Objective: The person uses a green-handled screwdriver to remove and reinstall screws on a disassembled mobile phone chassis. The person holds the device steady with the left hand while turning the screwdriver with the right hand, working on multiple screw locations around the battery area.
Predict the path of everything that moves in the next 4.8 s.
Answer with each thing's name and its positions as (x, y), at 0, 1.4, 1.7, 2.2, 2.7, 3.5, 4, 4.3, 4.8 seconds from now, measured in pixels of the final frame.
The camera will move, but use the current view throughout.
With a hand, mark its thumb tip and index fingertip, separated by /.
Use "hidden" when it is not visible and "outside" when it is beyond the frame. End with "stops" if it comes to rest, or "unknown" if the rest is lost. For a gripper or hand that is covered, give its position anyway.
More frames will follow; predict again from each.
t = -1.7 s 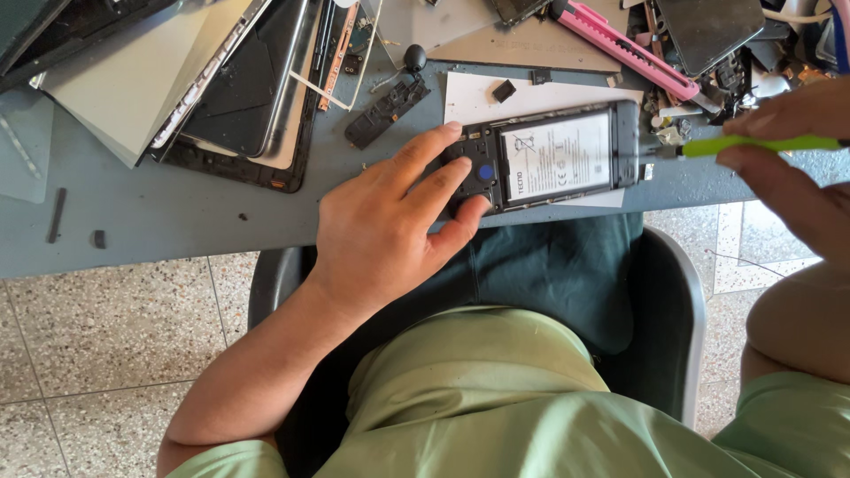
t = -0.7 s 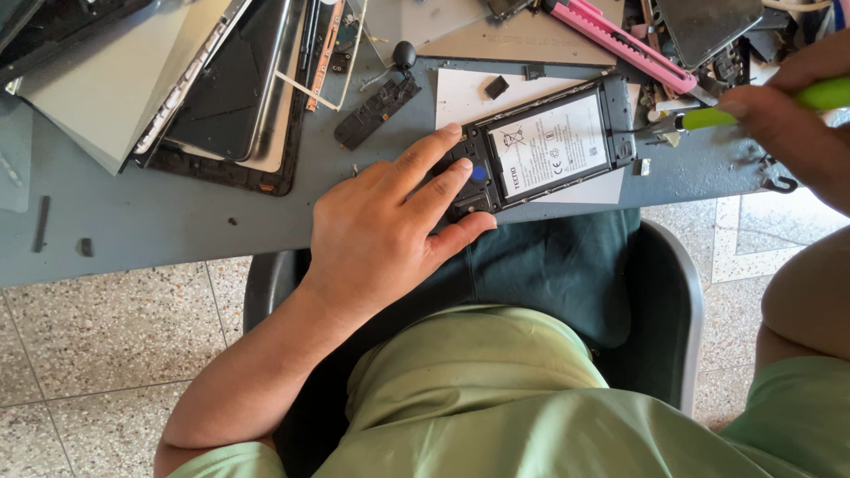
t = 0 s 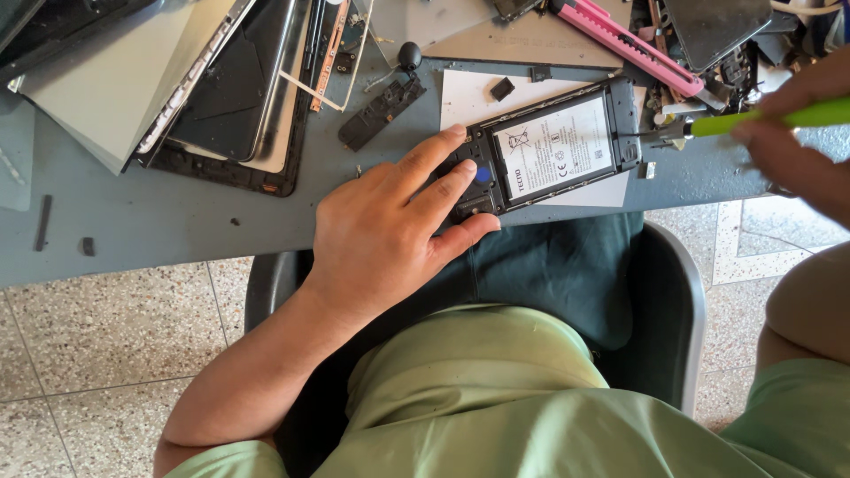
green-handled screwdriver: (737, 123) (740, 129) (742, 130) (724, 135) (733, 127) (485, 25) (463, 7) (469, 2) (480, 6)
right hand: (698, 106)/(699, 107) (696, 145)/(703, 131) (727, 141)/(734, 106) (713, 150)/(741, 116) (736, 144)/(780, 91) (449, 23)/outside outside outside (458, 20)/(474, 5)

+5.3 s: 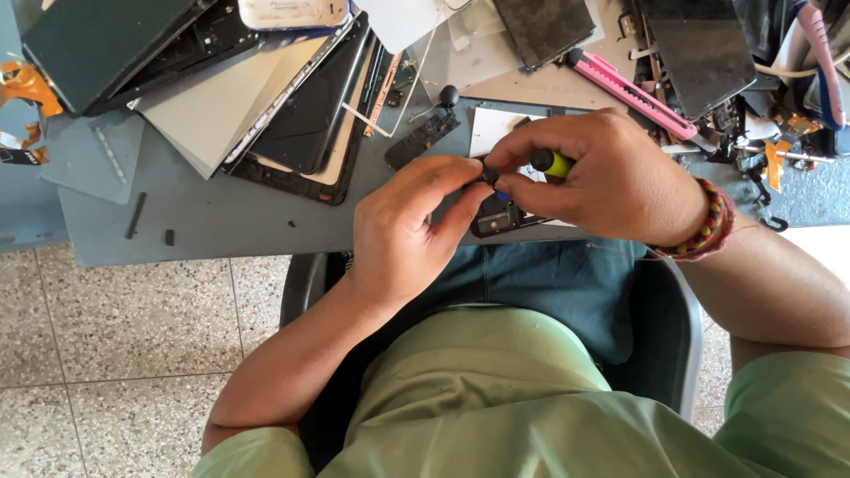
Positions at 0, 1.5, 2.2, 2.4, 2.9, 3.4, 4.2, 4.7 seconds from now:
green-handled screwdriver: (558, 165) (554, 160) (543, 133) (551, 129) (555, 164) (548, 164) (588, 115) (619, 114)
small black and silver phone component: (489, 174) (494, 183) (484, 171) (484, 169) (487, 171) (491, 178) (478, 167) (458, 168)
left hand: (485, 185)/(475, 164) (493, 199)/(487, 176) (486, 190)/(480, 160) (485, 187)/(480, 158) (482, 187)/(483, 157) (492, 190)/(492, 158) (481, 181)/(474, 153) (459, 180)/(451, 153)
right hand: (506, 189)/(495, 161) (506, 194)/(506, 193) (513, 144)/(509, 124) (528, 139)/(511, 111) (502, 180)/(501, 159) (508, 181)/(501, 166) (546, 113)/(539, 99) (671, 107)/(650, 107)

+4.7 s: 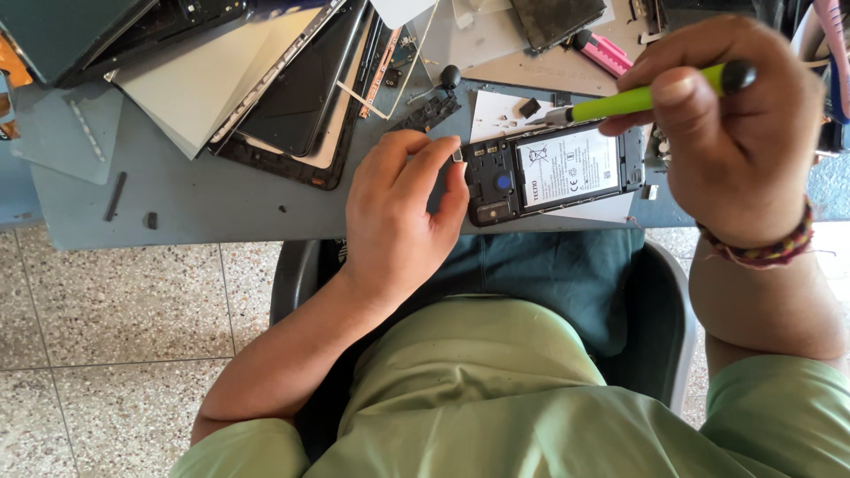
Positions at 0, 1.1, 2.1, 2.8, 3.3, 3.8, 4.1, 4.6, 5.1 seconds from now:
green-handled screwdriver: (627, 102) (624, 107) (628, 113) (626, 127) (626, 134) (621, 141) (620, 143) (740, 144) (748, 191)
left hand: (458, 168)/(450, 140) (528, 294)/(536, 253) (495, 167)/(497, 146) (493, 164)/(492, 149) (494, 164)/(495, 151) (492, 164)/(492, 151) (493, 166)/(492, 136) (491, 171)/(491, 136) (489, 176)/(487, 147)
right hand: (682, 96)/(658, 96) (670, 98)/(643, 95) (696, 85)/(674, 96) (678, 113)/(670, 108) (672, 133)/(667, 110) (651, 147)/(662, 114) (651, 153)/(657, 120) (768, 149)/(779, 128) (784, 182)/(786, 172)

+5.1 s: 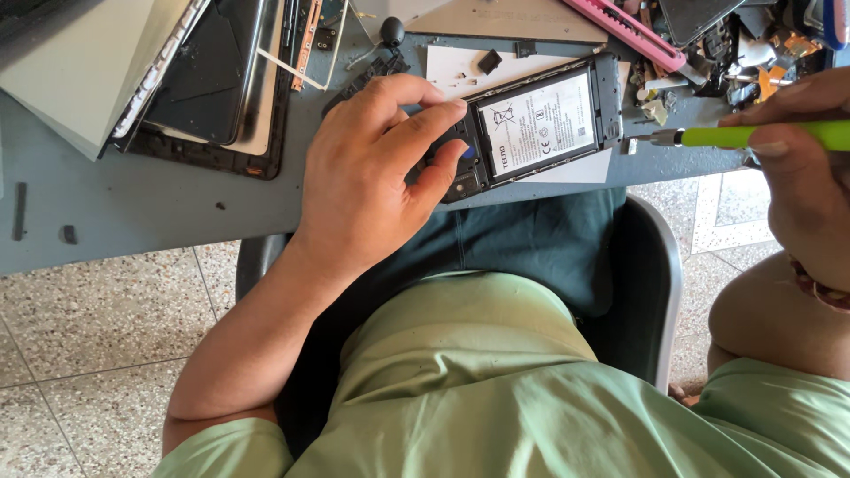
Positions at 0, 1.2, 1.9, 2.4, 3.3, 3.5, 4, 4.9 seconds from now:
green-handled screwdriver: (737, 137) (717, 153) (694, 161) (689, 175) (695, 130) (696, 136) (695, 130) (715, 153)
opened phone chassis with white battery: (526, 129) (527, 129) (523, 140) (514, 135) (513, 114) stops
left hand: (458, 147)/(452, 115) (451, 144)/(450, 116) (451, 149)/(462, 124) (532, 195)/(550, 150) (521, 176)/(551, 129) (523, 174)/(550, 129) (525, 175)/(551, 132) (540, 184)/(551, 143)
right hand: (776, 125)/(777, 113) (704, 175)/(740, 133) (684, 170)/(715, 142) (676, 187)/(705, 156) (694, 138)/(714, 102) (697, 149)/(717, 115) (691, 135)/(716, 98) (716, 161)/(762, 134)

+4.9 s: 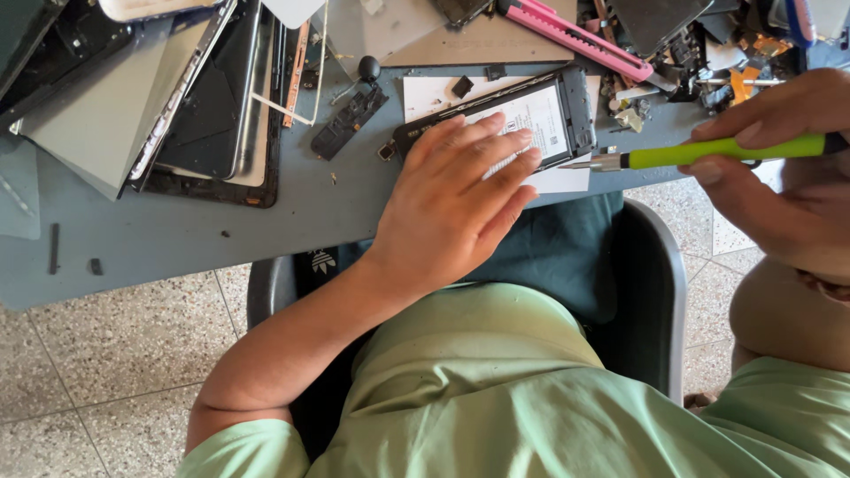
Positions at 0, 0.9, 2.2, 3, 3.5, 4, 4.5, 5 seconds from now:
green-handled screwdriver: (704, 153) (675, 177) (666, 183) (683, 159) (615, 100) (576, 94) (605, 85) (617, 92)
left hand: (529, 194)/(534, 154) (527, 200)/(525, 180) (530, 200)/(519, 185) (527, 186)/(516, 175) (530, 200)/(522, 179) (535, 205)/(525, 190) (496, 152)/(484, 141) (489, 136)/(472, 97)
right hand: (707, 161)/(748, 132) (682, 188)/(727, 157) (669, 193)/(717, 169) (709, 181)/(761, 126) (621, 122)/(683, 76) (578, 108)/(635, 69) (609, 100)/(674, 50) (628, 105)/(692, 60)

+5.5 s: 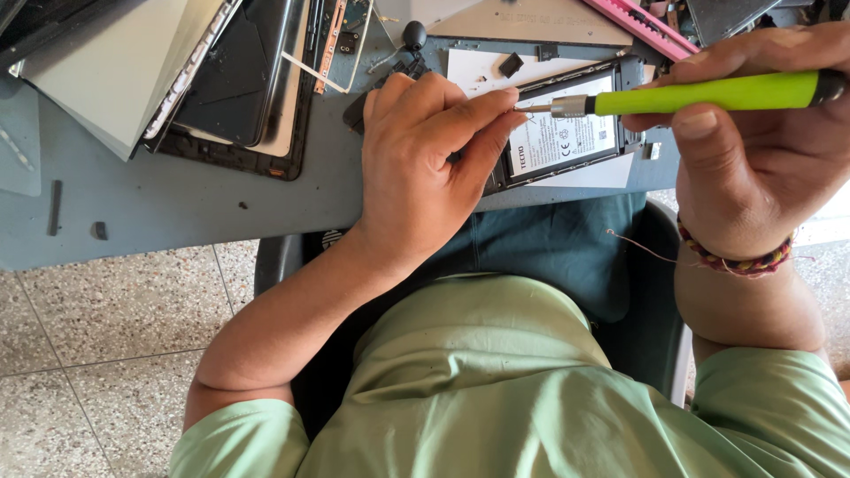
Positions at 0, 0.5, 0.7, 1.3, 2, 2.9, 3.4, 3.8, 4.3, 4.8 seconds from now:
green-handled screwdriver: (680, 98) (683, 106) (683, 107) (687, 107) (738, 72) (737, 53) (740, 41) (738, 36) (718, 45) (701, 56)
left hand: (519, 117)/(516, 97) (521, 125)/(518, 106) (520, 124)/(517, 109) (518, 125)/(515, 111) (517, 120)/(512, 106) (518, 125)/(514, 111) (519, 133)/(518, 118) (515, 133)/(517, 120) (515, 135)/(514, 121) (511, 141)/(510, 127)
right hand: (692, 117)/(759, 70) (693, 125)/(761, 76) (696, 122)/(766, 78) (700, 124)/(773, 77) (769, 97)/(770, 63) (753, 77)/(753, 51) (712, 14)/(712, 24) (699, 13)/outside (692, 68)/(715, 9) (695, 74)/(718, 37)

